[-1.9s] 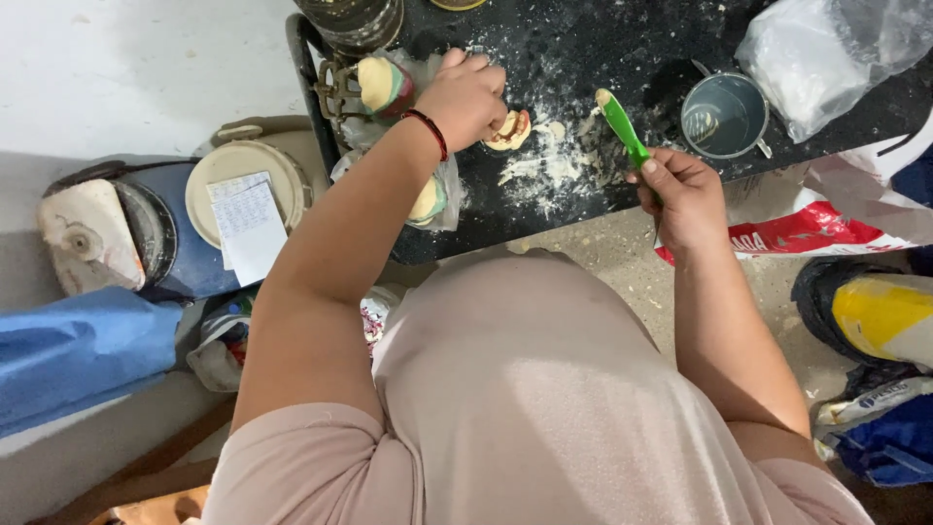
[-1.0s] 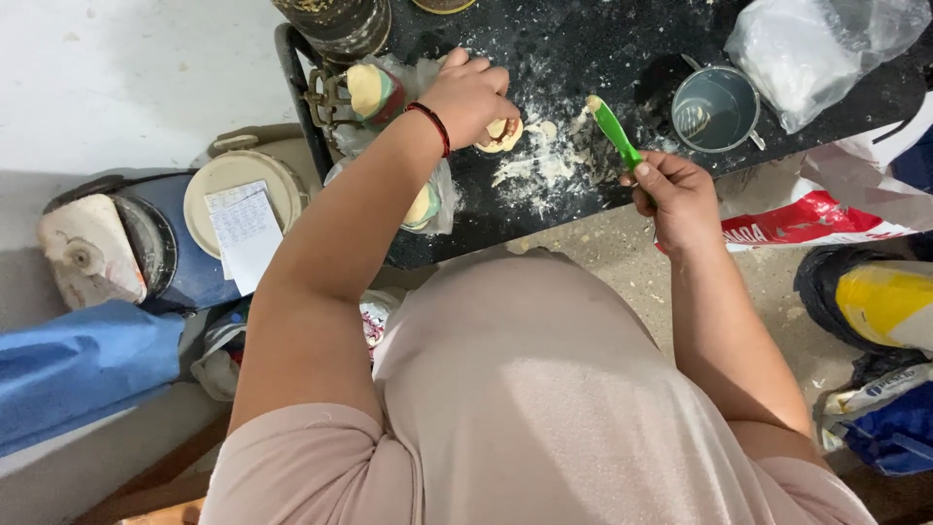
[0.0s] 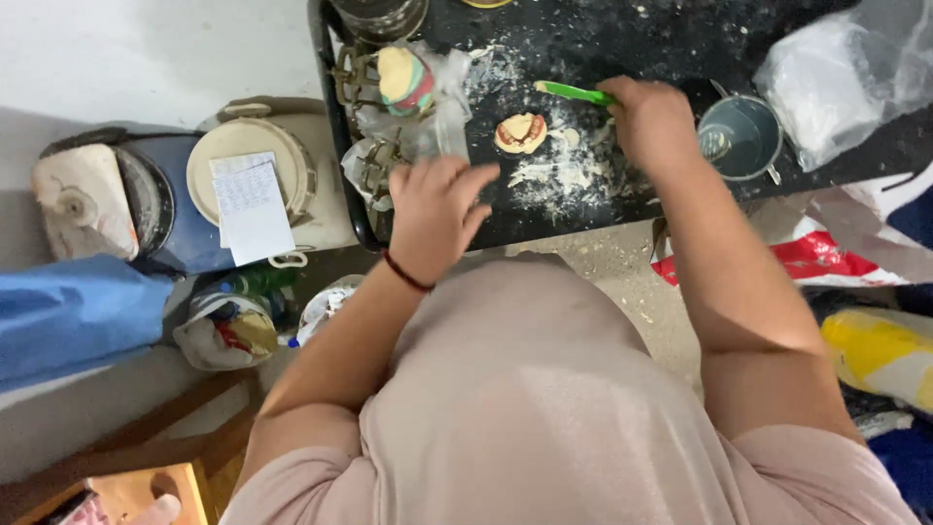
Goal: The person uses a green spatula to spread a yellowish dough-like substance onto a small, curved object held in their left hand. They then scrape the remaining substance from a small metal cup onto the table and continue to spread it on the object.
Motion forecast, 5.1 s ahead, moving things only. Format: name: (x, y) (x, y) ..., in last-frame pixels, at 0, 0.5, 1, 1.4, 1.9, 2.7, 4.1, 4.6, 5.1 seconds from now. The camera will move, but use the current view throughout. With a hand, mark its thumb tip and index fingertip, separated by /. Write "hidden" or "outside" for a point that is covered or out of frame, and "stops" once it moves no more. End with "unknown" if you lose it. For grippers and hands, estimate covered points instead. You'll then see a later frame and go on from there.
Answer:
green spatula: (577, 93) (546, 92) (564, 97) (573, 117) (575, 129) (539, 98) (518, 103) (560, 152) (552, 158)
left hand: (486, 209)/(493, 174) (479, 248)/(480, 222) (485, 250)/(483, 223) (489, 252)/(491, 219) (490, 255)/(488, 222) (470, 264)/(462, 235) (481, 261)/(471, 229) (485, 255)/(481, 221) (494, 254)/(489, 220)
right hand: (616, 106)/(602, 85) (587, 71)/(556, 71) (614, 83)/(584, 74) (610, 131)/(595, 111) (600, 148)/(597, 129) (578, 78)/(557, 79) (569, 84)/(533, 80) (590, 167)/(573, 150) (589, 166)/(575, 155)

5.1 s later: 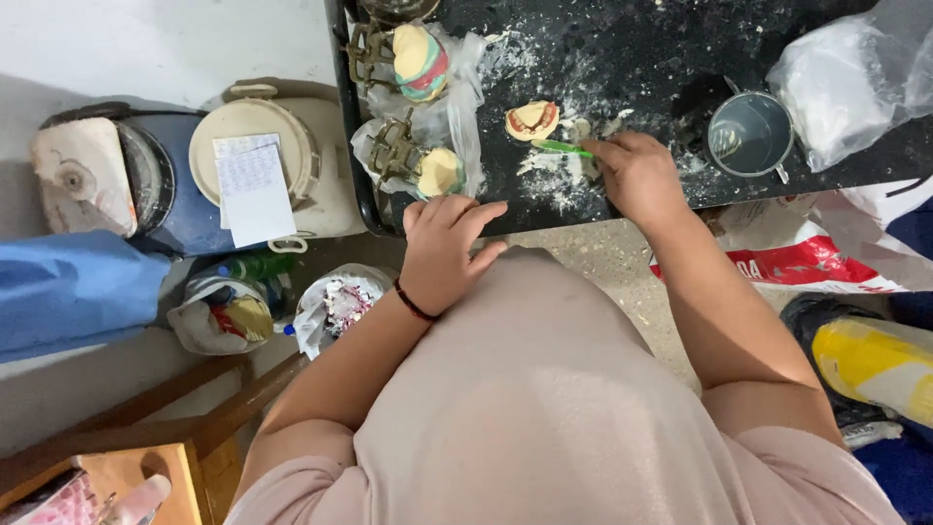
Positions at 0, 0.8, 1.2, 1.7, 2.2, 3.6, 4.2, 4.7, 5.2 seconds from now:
green spatula: (564, 147) (588, 133) (796, 122) (758, 159) (802, 180) (797, 148) outside outside outside
small gray metal cup: (749, 134) (749, 134) (749, 134) (749, 134) (769, 139) (743, 142) (873, 237) outside outside
left hand: (505, 239)/(502, 204) (501, 238)/(500, 203) (557, 221)/(558, 193) (746, 168)/(831, 83) (748, 189)/(819, 86) (709, 92)/(745, 85) outside outside outside
right hand: (601, 157)/(588, 145) (628, 147)/(609, 129) (797, 169)/(806, 142) (768, 192)/(769, 161) (821, 210)/(822, 190) (792, 198)/(793, 191) outside outside outside

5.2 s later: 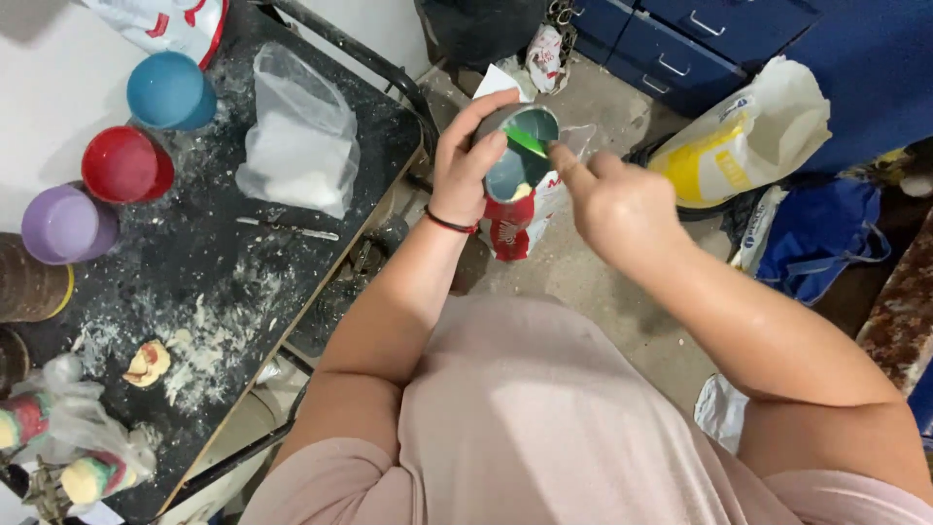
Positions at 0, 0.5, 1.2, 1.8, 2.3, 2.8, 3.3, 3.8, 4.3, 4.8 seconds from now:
green spatula: (528, 141) (549, 46) (512, 59) (524, 87) (544, 77) (513, 97) (524, 115) (468, 150) (526, 132) (422, 172)
small gray metal cup: (515, 153) (500, 78) (508, 73) (496, 62) (452, 79) (425, 129) (463, 128) (465, 91) (402, 147) (391, 222)
left hand: (505, 134)/(515, 97) (479, 44)/outside outside (486, 14)/outside (411, 31)/(414, 10) (380, 89)/(390, 86) (441, 85)/(443, 66) (427, 62)/(434, 15) (350, 115)/(361, 105) (335, 222)/(338, 202)
right hand: (589, 180)/(559, 144) (601, 67)/(576, 28) (553, 84)/(532, 52) (542, 120)/(549, 90) (561, 118)/(548, 106) (538, 115)/(524, 90) (553, 127)/(546, 100) (488, 183)/(471, 180) (554, 155)/(550, 144) (433, 205)/(427, 204)

